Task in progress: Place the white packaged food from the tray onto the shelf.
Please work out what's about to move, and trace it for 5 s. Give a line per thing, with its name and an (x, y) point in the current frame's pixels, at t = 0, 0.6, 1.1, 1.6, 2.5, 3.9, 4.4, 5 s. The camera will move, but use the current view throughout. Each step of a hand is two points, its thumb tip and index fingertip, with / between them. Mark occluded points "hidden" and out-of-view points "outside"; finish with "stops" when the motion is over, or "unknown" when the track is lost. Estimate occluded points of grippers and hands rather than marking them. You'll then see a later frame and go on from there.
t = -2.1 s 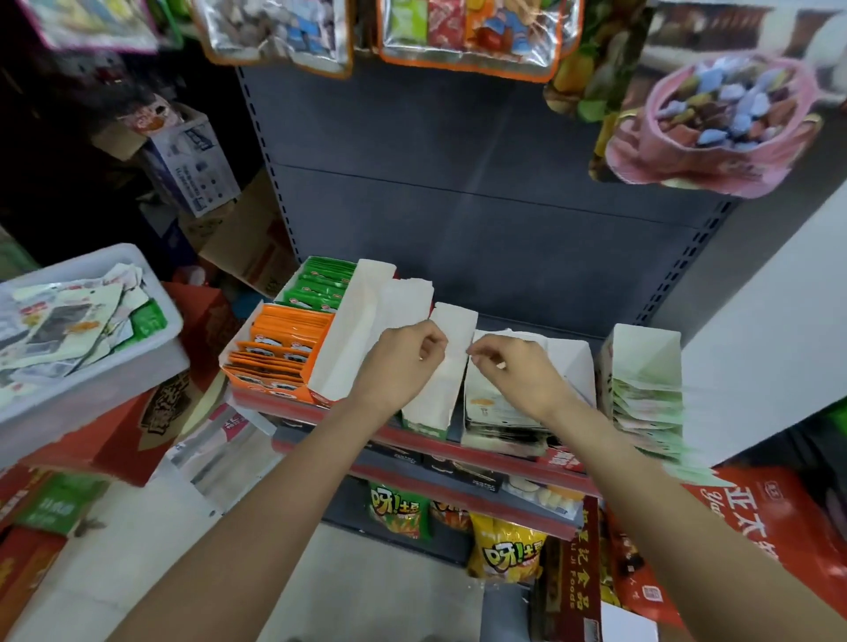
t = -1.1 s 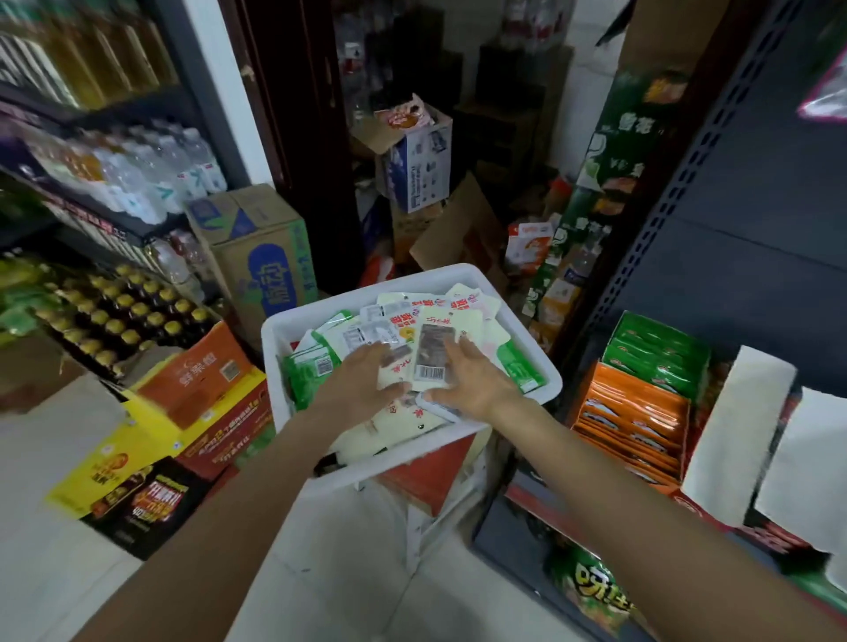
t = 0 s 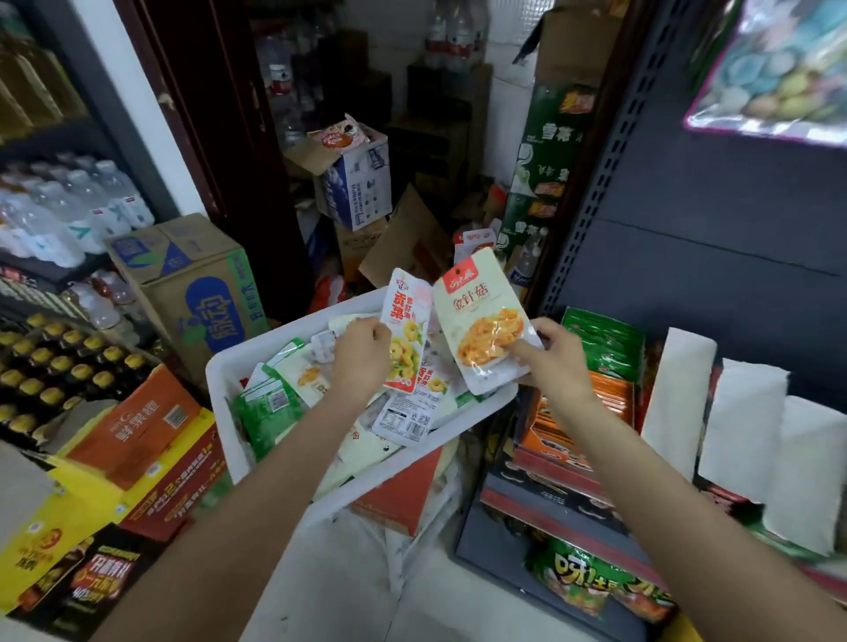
pale enoki mushroom snack packet: (484, 322) (750, 401) outside outside outside hidden hidden hidden
narrow white and red snack packet: (405, 331) (692, 374) outside outside outside hidden hidden hidden
pale enoki mushroom snack packet: hidden hidden hidden hidden hidden (379, 387) (344, 375) (394, 318)
narrow white and red snack packet: (410, 408) (410, 408) (410, 408) (410, 408) (410, 408) (410, 408) (383, 393) (491, 349)
left hand: (375, 326)/(382, 348) (702, 381)/(708, 379) outside outside outside (382, 404)/(363, 368) (341, 377)/(344, 368) (376, 299)/(369, 282)
right hand: (507, 344)/(505, 338) (800, 395)/(773, 412) outside outside outside (410, 398)/(423, 358) (385, 425)/(407, 358) (502, 341)/(492, 333)

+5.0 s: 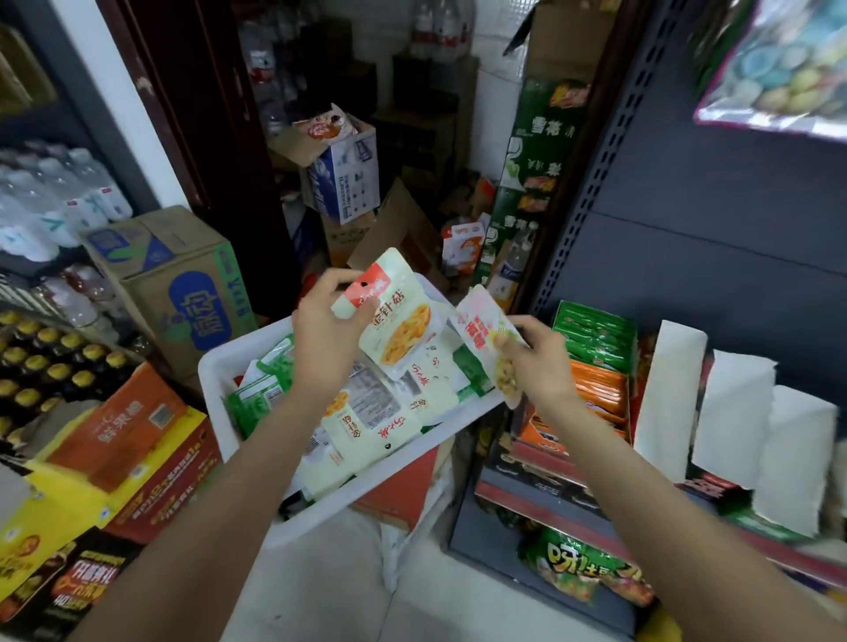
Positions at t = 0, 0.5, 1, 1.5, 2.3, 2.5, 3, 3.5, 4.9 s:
pale enoki mushroom snack packet: (394, 312) (655, 371) outside outside outside outside outside hidden hidden
narrow white and red snack packet: (491, 343) (736, 377) outside outside outside outside outside outside outside
pair of pale enoki mushroom packets: hidden hidden hidden hidden hidden hidden hidden (545, 428) (369, 363)
left hand: (376, 293)/(369, 276) (673, 318)/(660, 308) outside outside outside outside outside (752, 407)/(746, 380) (336, 340)/(342, 342)
right hand: (502, 335)/(492, 326) (748, 371)/(740, 368) outside outside outside outside outside (800, 424)/(767, 406) (433, 359)/(422, 353)

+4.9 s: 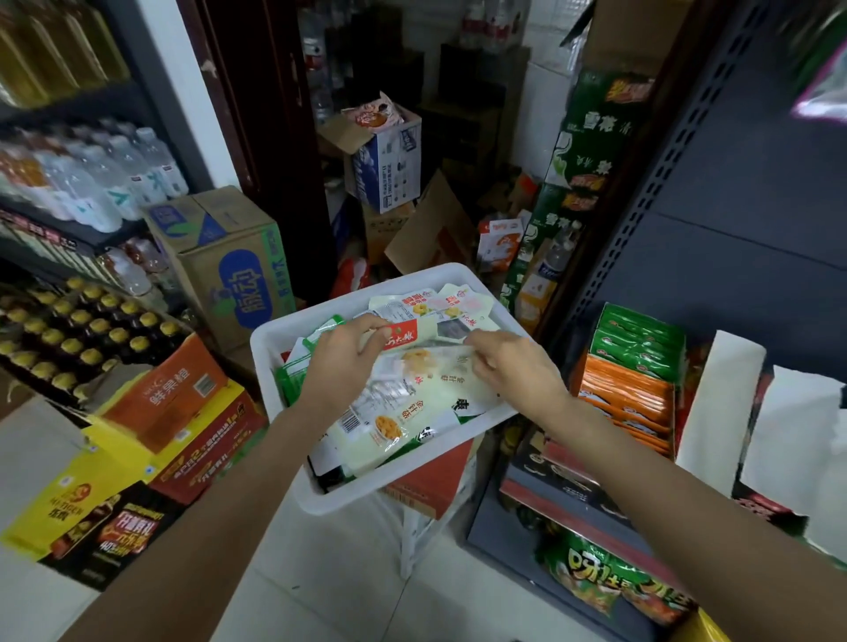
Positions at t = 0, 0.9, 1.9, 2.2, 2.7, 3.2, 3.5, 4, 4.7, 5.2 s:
pair of pale enoki mushroom packets: (421, 347) (743, 395) outside outside outside outside hidden hidden hidden hidden
stack of pale enoki mushroom packets: hidden hidden hidden hidden hidden hidden (446, 380) (446, 380) (421, 370) (456, 339)
left hand: (387, 323)/(391, 325) (703, 340)/(695, 332) outside outside outside outside outside (429, 362)/(424, 347) (406, 386)/(396, 356) (428, 306)/(429, 334)
right hand: (479, 350)/(467, 343) (717, 339)/(771, 340) outside outside outside outside outside (480, 356)/(471, 329) (467, 379)/(463, 374) (479, 305)/(486, 310)

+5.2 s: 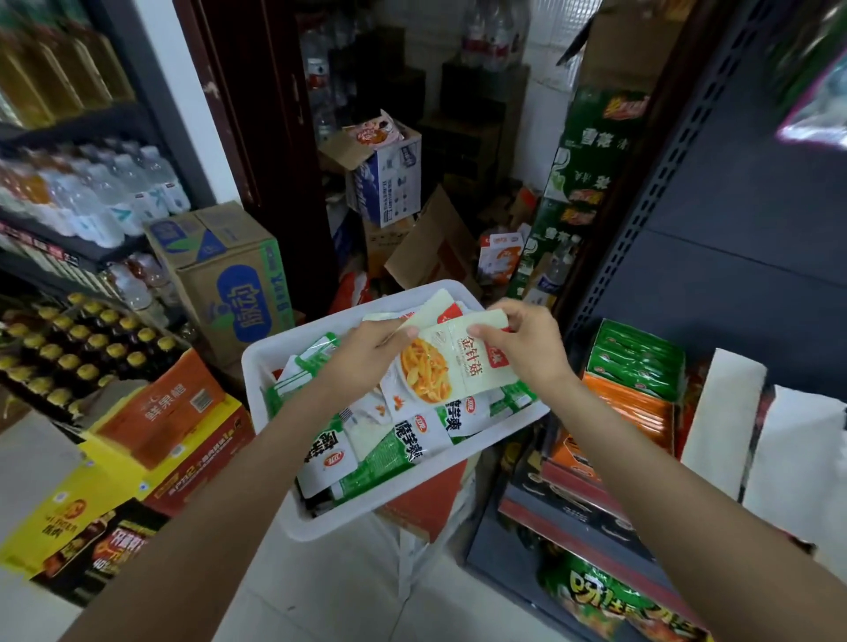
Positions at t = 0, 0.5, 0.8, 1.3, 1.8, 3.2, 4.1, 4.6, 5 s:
stack of pale enoki mushroom packets: (445, 360) (544, 396) (726, 423) outside outside hidden hidden hidden hidden
bunch of narrow white and red snack packets: (410, 327) (410, 327) (410, 327) (410, 327) (410, 327) (410, 327) (412, 331) (406, 348) (422, 363)
left hand: (417, 326)/(419, 354) (530, 383)/(551, 373) (712, 402)/(715, 379) outside outside outside (395, 357)/(383, 320) (368, 348)/(375, 327) (416, 376)/(411, 356)
right hand: (469, 325)/(476, 330) (562, 344)/(571, 321) (740, 380)/(786, 345) outside outside outside (417, 362)/(442, 312) (419, 368)/(434, 342) (455, 352)/(441, 354)

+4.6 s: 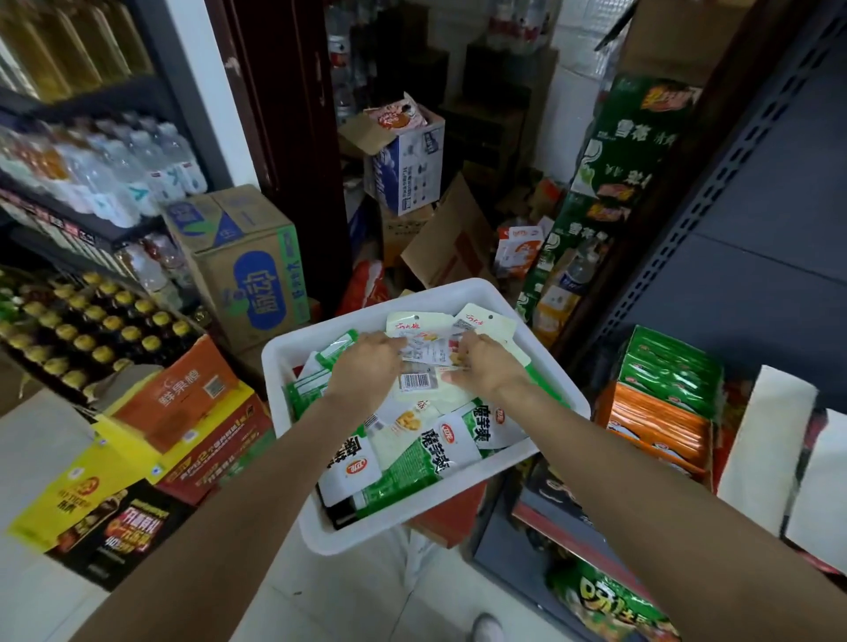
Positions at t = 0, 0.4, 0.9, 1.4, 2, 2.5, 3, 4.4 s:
bunch of narrow white and red snack packets: (431, 349) (450, 368) (617, 380) outside outside outside outside outside
left hand: (394, 350)/(401, 327) (447, 385)/(441, 362) (567, 383)/(574, 365) outside outside outside outside outside
right hand: (446, 373)/(461, 345) (488, 360)/(471, 360) (637, 372)/(660, 366) outside outside outside outside outside

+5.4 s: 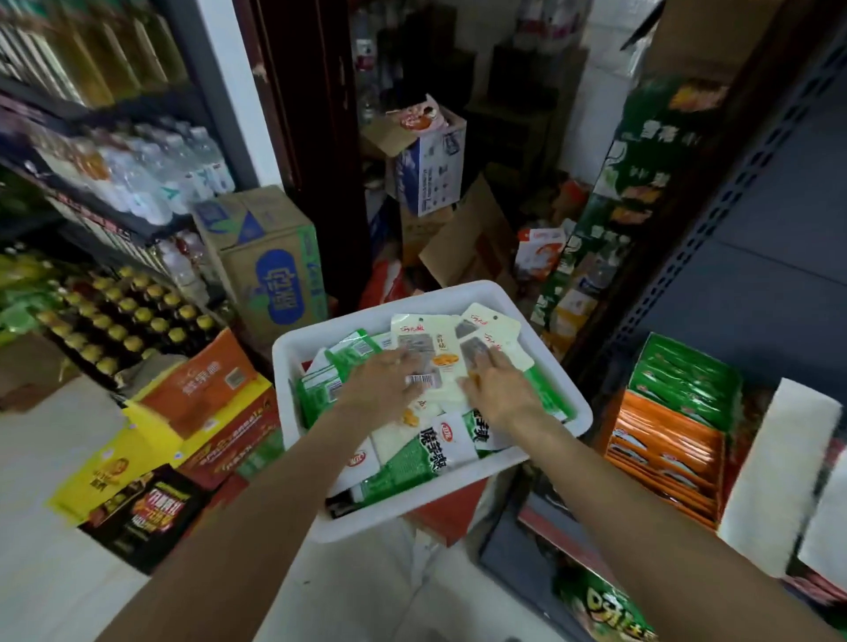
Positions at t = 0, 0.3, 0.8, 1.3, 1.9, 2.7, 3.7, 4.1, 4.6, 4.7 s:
stack of pale enoki mushroom packets: (431, 355) (440, 353) (495, 365) (494, 347) (832, 460) outside outside outside hidden hidden
left hand: (421, 379)/(423, 361) (441, 381)/(433, 355) (485, 397)/(473, 339) (493, 350)/(498, 338) (771, 423)/(766, 396) outside outside (812, 442)/(814, 416) (431, 398)/(427, 379) (427, 411)/(422, 372)
right hand: (462, 372)/(476, 346) (476, 380)/(485, 368) (520, 364)/(547, 342) (502, 329)/(493, 345) outside/(843, 423) outside outside outside (463, 382)/(472, 347) (454, 380)/(469, 339)

